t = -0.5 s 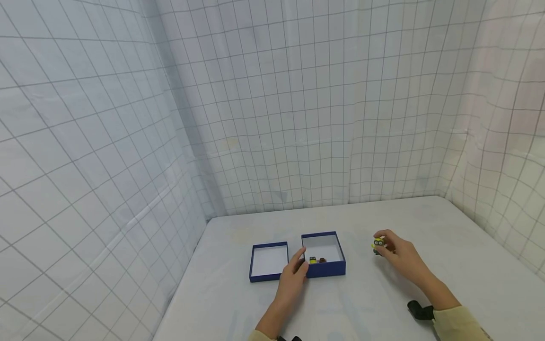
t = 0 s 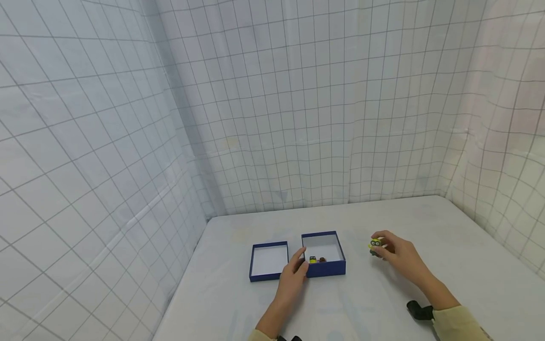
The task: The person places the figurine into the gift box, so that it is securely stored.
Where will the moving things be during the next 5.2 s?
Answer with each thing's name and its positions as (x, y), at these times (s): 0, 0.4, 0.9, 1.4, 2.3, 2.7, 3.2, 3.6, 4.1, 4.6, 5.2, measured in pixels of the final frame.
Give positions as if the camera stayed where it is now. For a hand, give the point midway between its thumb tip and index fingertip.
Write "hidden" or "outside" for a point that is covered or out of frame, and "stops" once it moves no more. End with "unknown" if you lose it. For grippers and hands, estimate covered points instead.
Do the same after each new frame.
yellow minion figurine: (376, 246) (373, 250) (372, 251) (364, 249) (354, 242) (348, 239) (336, 239) (334, 243) (332, 248) (331, 251) (330, 256)
right hand: (363, 244) (360, 244) (360, 244) (352, 243) (341, 236) (335, 233) (324, 233) (322, 236) (319, 241) (318, 246) (319, 251)

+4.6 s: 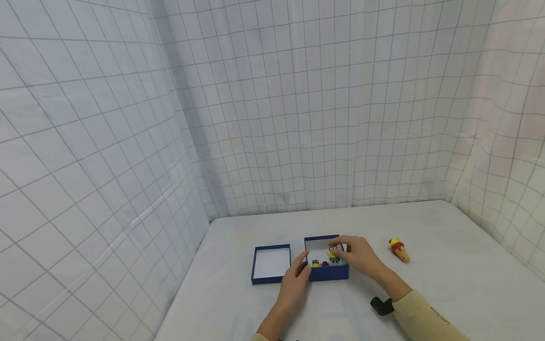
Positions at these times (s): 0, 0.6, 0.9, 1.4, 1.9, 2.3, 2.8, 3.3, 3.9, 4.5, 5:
right hand: (321, 249) (322, 255) (324, 257) (326, 258) (326, 256) (327, 251) (337, 244) (351, 242) (369, 240) (380, 241) (383, 244)

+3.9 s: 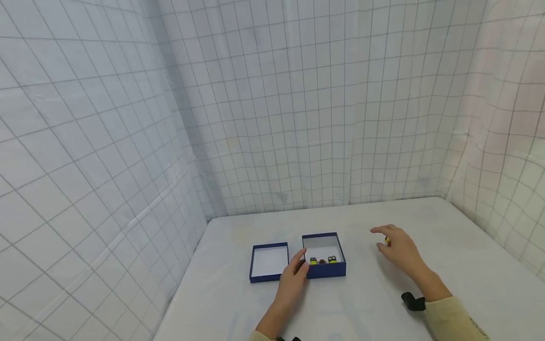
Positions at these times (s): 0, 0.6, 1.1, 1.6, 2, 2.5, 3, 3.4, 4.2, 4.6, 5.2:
right hand: (366, 237) (376, 238) (380, 241) (380, 244) (382, 247) (384, 249) (381, 243) (378, 241) (376, 235) (375, 232) (375, 230)

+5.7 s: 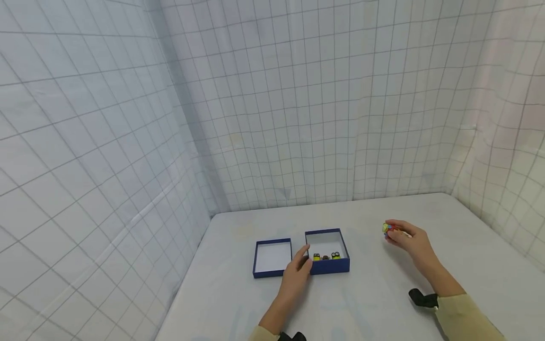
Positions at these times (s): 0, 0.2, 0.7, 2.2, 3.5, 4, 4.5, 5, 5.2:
ice cream cone toy: (393, 231) (394, 231) (393, 231) (391, 232) (374, 229) (364, 227) (351, 226) (344, 228) (342, 228)
right hand: (379, 227) (377, 229) (375, 229) (373, 228) (357, 227) (347, 226) (336, 226) (329, 228) (326, 229)

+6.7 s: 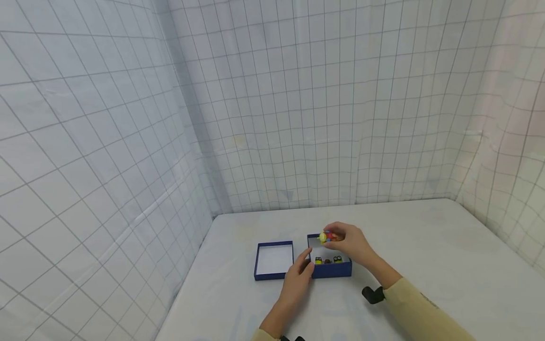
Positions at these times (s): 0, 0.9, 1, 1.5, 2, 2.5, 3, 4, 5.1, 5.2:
ice cream cone toy: (330, 237) (325, 241) (325, 242) (325, 245) stops
left hand: (303, 255) (303, 255) (303, 255) (303, 256) (303, 255) (303, 255) (303, 255) (300, 251) (270, 236) (266, 235)
right hand: (315, 237) (311, 241) (310, 242) (310, 246) (309, 248) (310, 249) (312, 247) (310, 241) (290, 245) (287, 246)

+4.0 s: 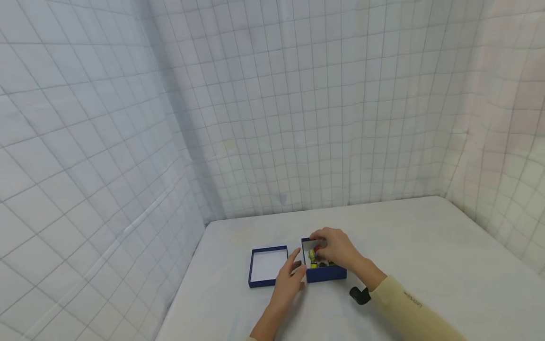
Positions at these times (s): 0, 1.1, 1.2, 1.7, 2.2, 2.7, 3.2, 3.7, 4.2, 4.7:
blue gift box lid with white interior: (268, 266) (268, 266) (268, 266) (268, 266) (268, 266) (269, 266) (268, 265) (267, 259) (269, 252) (274, 250)
left hand: (294, 255) (264, 241) (259, 241) (242, 250) (241, 261) (244, 261) (243, 260) (241, 257) (244, 254) (247, 252)
right hand: (304, 245) (284, 250) (281, 251) (269, 264) (269, 269) (269, 267) (269, 265) (270, 258) (276, 249) (281, 246)

